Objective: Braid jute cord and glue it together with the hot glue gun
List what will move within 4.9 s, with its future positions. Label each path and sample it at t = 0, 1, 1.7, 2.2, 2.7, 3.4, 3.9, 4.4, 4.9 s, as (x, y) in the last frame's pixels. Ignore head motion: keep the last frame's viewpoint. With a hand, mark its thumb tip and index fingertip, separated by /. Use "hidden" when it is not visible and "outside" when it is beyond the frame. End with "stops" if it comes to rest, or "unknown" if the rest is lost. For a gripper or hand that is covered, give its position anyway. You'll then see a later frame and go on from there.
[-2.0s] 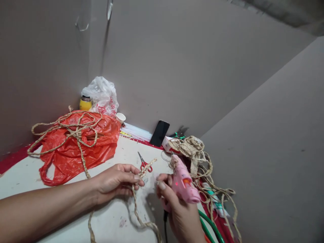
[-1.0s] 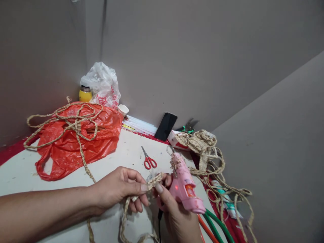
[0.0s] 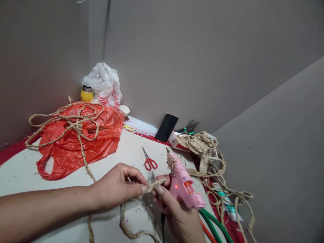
pink hot glue gun: (183, 183) hidden (172, 191) (170, 193) (171, 193) (169, 194) (165, 195) (168, 196) (168, 196)
long braided jute cord: (149, 188) (137, 173) (137, 175) (137, 174) (137, 173) (137, 173) (135, 170) (137, 174) (138, 174)
left hand: (153, 191)/(149, 192) (141, 165)/(138, 164) (142, 167)/(139, 166) (141, 166)/(138, 165) (141, 167)/(139, 166) (141, 166)/(135, 164) (141, 164)/(135, 162) (141, 167)/(136, 165) (141, 167)/(136, 166)

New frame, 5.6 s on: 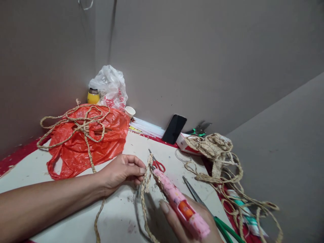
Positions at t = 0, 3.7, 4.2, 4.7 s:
pink hot glue gun: (178, 200) (184, 192) (164, 187) (164, 187)
long braided jute cord: (146, 178) (140, 171) (148, 181) (155, 199)
left hand: (150, 172)/(144, 171) (144, 161)/(140, 159) (151, 175)/(146, 172) (160, 196)/(154, 189)
right hand: (162, 204)/(156, 203) (173, 197)/(178, 210) (170, 199)/(170, 199) (162, 198)/(161, 201)

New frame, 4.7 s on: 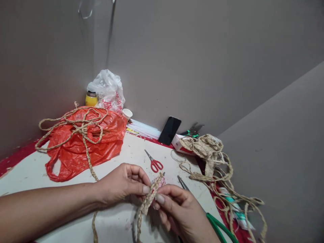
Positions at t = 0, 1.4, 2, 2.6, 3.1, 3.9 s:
long braided jute cord: (150, 196) (150, 205) (154, 200) (154, 192) (153, 191) (156, 195)
left hand: (154, 192)/(149, 187) (148, 201)/(152, 199) (159, 215)/(152, 202) (160, 200)/(154, 206) (159, 199)/(154, 205) (153, 201)/(151, 210)
right hand: (156, 194)/(156, 198) (156, 200)/(156, 201) (157, 196)/(159, 201) (157, 198)/(157, 192) (158, 193)/(159, 189) (157, 200)/(157, 193)

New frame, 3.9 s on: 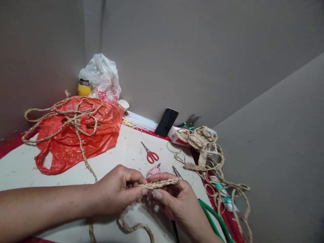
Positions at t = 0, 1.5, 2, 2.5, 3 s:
long braided jute cord: (151, 186) (153, 185) (148, 184) (147, 188) (135, 160)
left hand: (148, 192)/(146, 200) (151, 188)/(148, 192) (145, 188)/(145, 192) (148, 191)/(151, 191) (139, 163)/(137, 162)
right hand: (152, 191)/(152, 184) (161, 181)/(164, 191) (159, 196)/(157, 178) (157, 195)/(152, 195) (209, 175)/(204, 172)

